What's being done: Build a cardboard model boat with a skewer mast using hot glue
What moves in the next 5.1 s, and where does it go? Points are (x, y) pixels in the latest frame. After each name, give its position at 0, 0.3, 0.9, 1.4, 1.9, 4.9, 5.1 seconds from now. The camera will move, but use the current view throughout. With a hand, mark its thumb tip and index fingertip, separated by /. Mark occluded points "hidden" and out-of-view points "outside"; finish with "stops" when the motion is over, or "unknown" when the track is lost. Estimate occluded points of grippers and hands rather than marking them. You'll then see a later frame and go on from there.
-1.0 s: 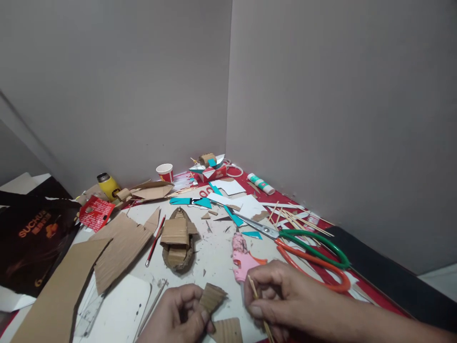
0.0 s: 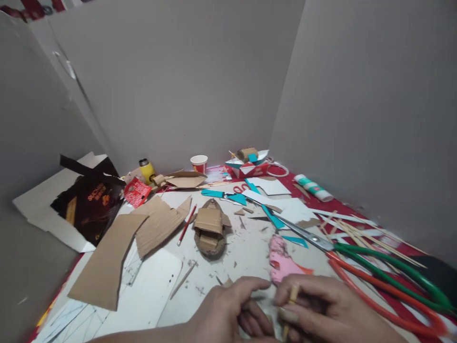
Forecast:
tied pair of wooden skewers: (289, 313) (282, 319) (290, 322) (294, 318) (294, 315) stops
long smooth cardboard sheet: (107, 259) (107, 259) (107, 259) (107, 259) (107, 259) (116, 255) (122, 269)
left hand: outside/(275, 291) (285, 335)/(266, 282) (262, 317)/(266, 280) (261, 314)/(267, 279) (259, 316)/(276, 288) (91, 249)/(84, 246) (106, 253)/(99, 248)
right hand: (267, 305)/(276, 313) (272, 302)/(272, 304) (269, 303)/(260, 306) (282, 319)/(260, 310) (278, 309)/(265, 313) (282, 297)/(281, 308) (280, 293)/(282, 307)

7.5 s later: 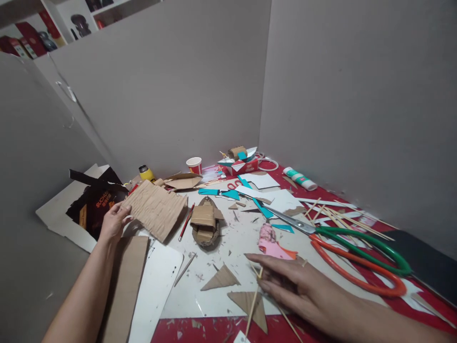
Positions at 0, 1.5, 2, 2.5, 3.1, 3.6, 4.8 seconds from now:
tied pair of wooden skewers: (261, 295) (243, 283) stops
creased corrugated cardboard sheet: (155, 209) (182, 163) (200, 155) (240, 144) (240, 155) (253, 150) (263, 193)
green and orange scissors: (332, 242) (324, 234) (332, 234) (279, 241) (271, 243) (272, 250) (281, 259)
left hand: (128, 204)/(129, 201) (173, 199)/(167, 193) (187, 197)/(181, 185) (209, 193)/(203, 197) (210, 193)/(212, 189) (214, 195)/(211, 194) (239, 216)/(247, 212)
right hand: (263, 280)/(245, 258) (351, 248)/(344, 246) (322, 250)/(317, 226) (265, 254)/(260, 241) (255, 250)/(258, 255) (259, 257)/(263, 268) (266, 268)/(248, 258)

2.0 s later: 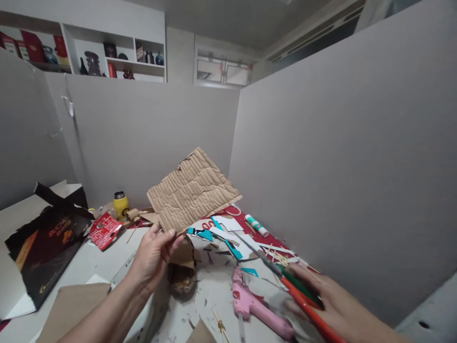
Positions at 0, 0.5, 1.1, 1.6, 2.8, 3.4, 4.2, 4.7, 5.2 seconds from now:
creased corrugated cardboard sheet: (194, 192) (229, 191) (229, 199) (239, 198) (246, 234) (251, 251) stops
green and orange scissors: (289, 278) (255, 283) (249, 285) (251, 292) (259, 302) (279, 270) (276, 307) (269, 301) (273, 305)
ribbed cardboard rectangle: hidden hidden hidden hidden hidden (219, 265) (215, 231) (220, 243) (219, 251)
left hand: (177, 231)/(171, 218) (202, 229)/(195, 232) (204, 229)/(203, 225) (207, 231)/(203, 231) (230, 253)/(233, 251) (229, 253)/(228, 253) (211, 236)/(204, 230) (222, 249)/(211, 245) (227, 255)/(216, 252)
right hand: (286, 293)/(278, 270) (245, 298)/(238, 285) (238, 292)/(237, 300) (244, 299)/(244, 315) (250, 313)/(229, 305) (276, 263)/(269, 286) (270, 319)/(260, 317) (260, 313)/(256, 315) (264, 316)/(265, 328)

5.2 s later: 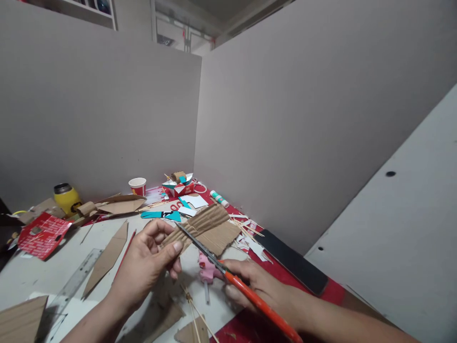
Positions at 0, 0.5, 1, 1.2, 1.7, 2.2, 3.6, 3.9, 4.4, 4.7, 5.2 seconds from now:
green and orange scissors: (230, 276) (244, 258) (198, 203) (187, 210) (192, 194) (205, 215) (218, 263) (224, 264) (222, 226) (221, 218) (223, 219)
ribbed cardboard rectangle: (182, 235) (192, 307) (182, 315) stops
small cardboard strip offcut: hidden hidden hidden (164, 207) (180, 203) (175, 224) (177, 229) (173, 243) (165, 235) (150, 235) (129, 235)
left hand: (187, 240)/(177, 238) (202, 299)/(198, 306) (180, 237)/(181, 240) (176, 234)/(175, 238) (173, 228)/(172, 227) (174, 228)/(171, 228) (178, 240)/(159, 246) (187, 245)/(169, 249) (164, 231)/(162, 237) unknown
right hand: (222, 288)/(224, 296) (236, 260)/(249, 279) (199, 213)/(201, 209) (186, 212)/(188, 207) (192, 203)/(194, 200) (190, 234)/(200, 224) (207, 286)/(222, 274) (215, 283)/(230, 276) (224, 231)/(231, 231) (221, 220)/(225, 218) (195, 334)/(193, 305)

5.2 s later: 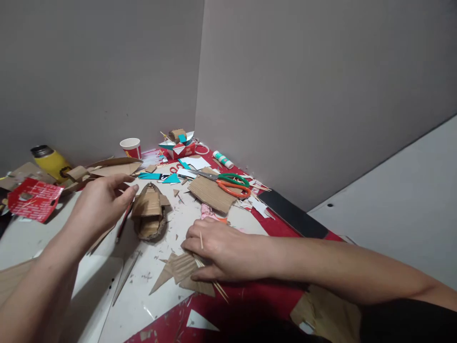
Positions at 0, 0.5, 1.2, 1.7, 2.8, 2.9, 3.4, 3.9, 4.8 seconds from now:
tied pair of wooden skewers: (213, 280) (213, 280) (207, 257) (238, 212) (199, 191) (197, 192) (195, 198) (187, 200) (174, 188)
ribbed cardboard rectangle: (184, 266) (187, 230) (177, 203) (189, 210) (190, 219) (191, 220) (190, 220) (184, 214) (174, 201)
small cardboard strip offcut: (123, 200) (103, 201) stops
pink hot glue gun: (211, 216) (211, 216) (211, 216) (211, 216) (211, 216) (211, 216) (211, 216) (211, 216) (248, 209)
left hand: (139, 188)/(136, 184) (193, 235)/(195, 226) (181, 203)/(177, 193) (193, 206)/(190, 194) (198, 220)/(195, 215) (197, 221)/(195, 215) (196, 223)/(197, 216) (193, 214)/(181, 208) (184, 200)/(170, 194)
right hand: (196, 282)/(194, 259) (192, 241)/(195, 239) (222, 262)/(222, 269) (231, 228)/(234, 228) (193, 203)/(197, 205) (192, 203)/(196, 205) (189, 205)/(194, 206) (208, 210)/(209, 208) (250, 226)/(241, 208)

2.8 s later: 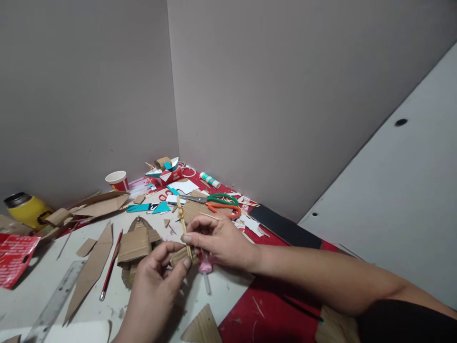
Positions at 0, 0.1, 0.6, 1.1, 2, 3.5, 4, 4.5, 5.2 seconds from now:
tied pair of wooden skewers: (184, 229) (183, 230) (182, 236) (176, 238) (159, 229) (157, 221) (153, 220) (158, 219) (192, 228)
ribbed cardboard rectangle: (183, 257) (183, 258) (182, 259) (175, 253) (162, 241) (175, 247) (176, 245) (177, 251) (178, 260)
pink hot glue gun: (206, 264) (206, 264) (206, 264) (206, 264) (237, 240) (234, 253) (239, 260) (228, 275) (233, 275)
left hand: (190, 258)/(187, 251) (190, 259)/(187, 251) (189, 262)/(189, 252) (184, 252)/(172, 246) (171, 238)/(158, 232) (177, 247)/(169, 239) (175, 245)/(164, 236) (176, 249)/(167, 240) (183, 264)/(177, 252)
right hand: (181, 241)/(187, 240) (180, 242)/(186, 240) (178, 243)/(184, 242) (199, 244)/(201, 241) (244, 256)/(233, 236) (234, 276)/(238, 273) (242, 283)/(244, 280) (241, 288)/(233, 264) (187, 246)/(195, 251)

